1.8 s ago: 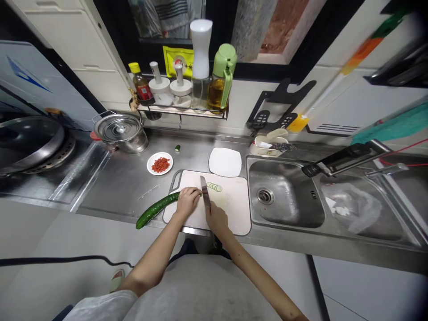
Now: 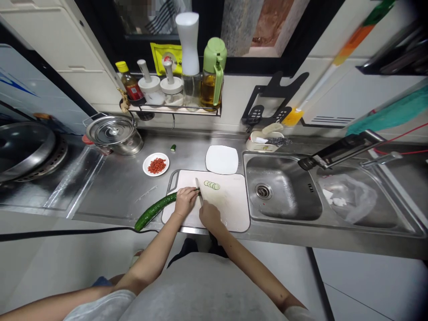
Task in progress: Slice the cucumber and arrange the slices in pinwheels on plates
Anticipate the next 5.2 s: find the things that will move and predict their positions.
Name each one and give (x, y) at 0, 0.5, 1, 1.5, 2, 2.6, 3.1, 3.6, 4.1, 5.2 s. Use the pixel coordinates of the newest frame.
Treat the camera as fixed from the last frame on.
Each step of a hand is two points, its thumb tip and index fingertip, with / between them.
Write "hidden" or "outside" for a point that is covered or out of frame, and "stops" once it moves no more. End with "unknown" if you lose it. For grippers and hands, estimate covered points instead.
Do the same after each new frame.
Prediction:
kitchen knife with black handle: (201, 199) (200, 195) (216, 201) (222, 207) (224, 210) (223, 211) (216, 210) (214, 209) (212, 201) (204, 205)
thin cucumber slice: hidden hidden hidden (214, 200) (219, 187) (207, 184) stops
left hand: (197, 194)/(199, 193) (197, 194)/(199, 193) (195, 181)/(196, 175) (213, 199)/(213, 198) (219, 186)/(221, 187) (205, 178)/(207, 176) (193, 193)/(195, 190) (191, 195)/(195, 190) stops
right hand: (203, 207)/(203, 204) (203, 202)/(202, 201) (226, 207)/(221, 199) (230, 212)/(224, 202) (232, 217)/(227, 207) (232, 218)/(227, 208) (226, 216)/(222, 207) (221, 216)/(218, 207) (214, 209)/(214, 208) (207, 214)/(207, 213)

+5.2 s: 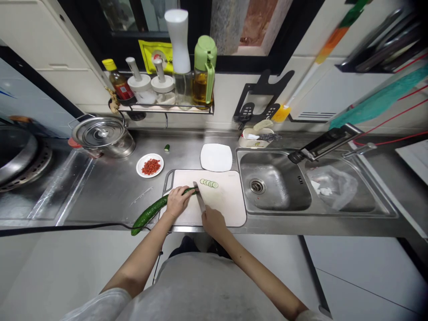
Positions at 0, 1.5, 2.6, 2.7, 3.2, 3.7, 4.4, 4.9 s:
kitchen knife with black handle: (201, 203) (204, 194) (227, 211) (227, 212) (224, 209) (203, 197) stops
thin cucumber slice: hidden hidden (217, 183) (216, 184) (204, 182) stops
left hand: (190, 195)/(195, 191) (187, 188)/(187, 179) (217, 182)/(219, 182) (217, 183)/(218, 184) (203, 178)/(204, 176) (191, 194)/(194, 190) stops
right hand: (205, 212)/(205, 211) (210, 202)/(208, 198) (236, 218)/(231, 207) (236, 219)/(231, 208) (234, 216)/(230, 207) (207, 204)/(207, 204) (203, 205)/(202, 205) (204, 206)/(203, 206)

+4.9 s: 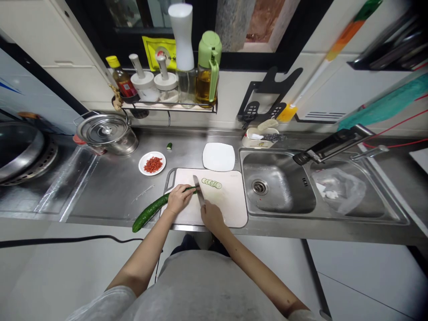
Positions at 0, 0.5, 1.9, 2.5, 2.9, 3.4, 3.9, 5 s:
kitchen knife with black handle: (201, 197) (202, 204) (197, 194) (212, 198) (218, 199) (220, 201) (215, 204) (220, 208)
long green cucumber: (162, 201) (162, 201) (162, 200) (161, 199) (162, 187) (163, 179) stops
thin cucumber slice: hidden hidden hidden hidden hidden hidden (205, 200) (192, 195)
left hand: (192, 193)/(196, 189) (192, 193)/(196, 189) (191, 192)/(196, 189) (173, 201)/(173, 186) (172, 188)/(172, 177) (174, 178)/(173, 168) (191, 188)/(192, 184) (188, 194)/(191, 192)
right hand: (204, 205)/(204, 206) (206, 212)/(205, 210) (200, 202)/(199, 202) (214, 204)/(214, 206) (222, 208)/(221, 210) (225, 210)/(225, 207) (223, 210)/(220, 201) (229, 214)/(226, 206)

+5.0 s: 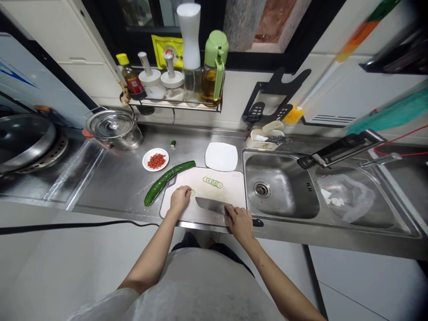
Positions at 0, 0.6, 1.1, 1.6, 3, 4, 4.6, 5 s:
kitchen knife with black handle: (219, 207) (214, 203) (209, 203) (205, 206) (206, 207) (214, 213) (229, 208) (241, 208)
thin cucumber slice: (193, 193) (192, 192) (192, 192) (192, 193) (192, 192) (179, 196) (177, 199) (177, 199)
left hand: (189, 191)/(192, 190) (191, 194)/(190, 191) (190, 194)/(189, 191) (189, 194)/(189, 192) (189, 194)/(189, 190) (176, 196)/(177, 194) (203, 190)/(204, 185) (218, 185)/(221, 186)
right hand: (229, 214)/(226, 205) (220, 210)/(221, 211) (217, 212)/(216, 209) (212, 214)/(210, 210) (217, 218)/(213, 215) (225, 223)/(222, 221) (237, 218)/(236, 217) (247, 219)/(247, 220)

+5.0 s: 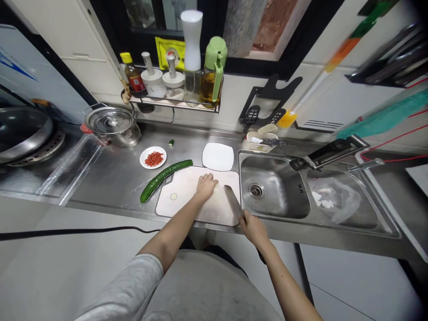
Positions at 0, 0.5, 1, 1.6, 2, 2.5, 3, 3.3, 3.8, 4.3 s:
kitchen knife with black handle: (235, 206) (231, 205) (206, 210) (201, 209) (201, 209) (201, 209) (205, 212) (209, 214) (218, 209) (218, 207)
thin cucumber slice: (216, 185) (204, 191) (188, 196) (187, 196) (187, 196) (188, 196) (189, 195) (188, 195) (188, 196) (173, 194)
left hand: (214, 183)/(217, 185) (201, 189)/(203, 189) (186, 194)/(187, 193) (187, 198)/(187, 193) (188, 197)/(187, 192) (188, 197)/(188, 192) (187, 196)/(187, 193) (187, 195)/(187, 194) (186, 195)/(187, 195) (169, 194)/(171, 191)
right hand: (241, 216)/(241, 217) (237, 216)/(237, 216) (214, 218)/(213, 217) (208, 217)/(207, 215) (209, 216)/(207, 213) (210, 216)/(207, 213) (217, 223)/(213, 220) (219, 224)/(217, 221) (224, 219)/(224, 218) (224, 216)/(224, 215)

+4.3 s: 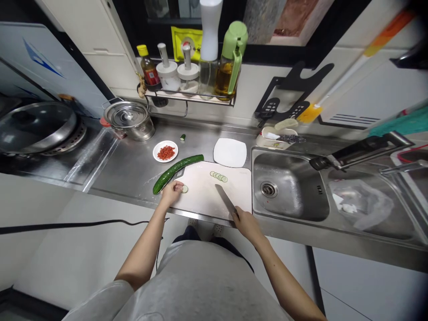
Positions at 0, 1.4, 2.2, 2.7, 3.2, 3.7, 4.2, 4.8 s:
kitchen knife with black handle: (229, 204) (241, 200) (244, 201) (220, 204) (212, 201) stops
thin cucumber slice: hidden (225, 179) (222, 180) (199, 187) stops
left hand: (181, 188)/(183, 185) (216, 182)/(217, 178) (218, 180)/(220, 181) (198, 186)/(199, 184) stops
right hand: (235, 213)/(235, 213) (245, 210)/(246, 209) (249, 211)/(249, 211) (227, 212)/(227, 210) (219, 208)/(218, 206) stops

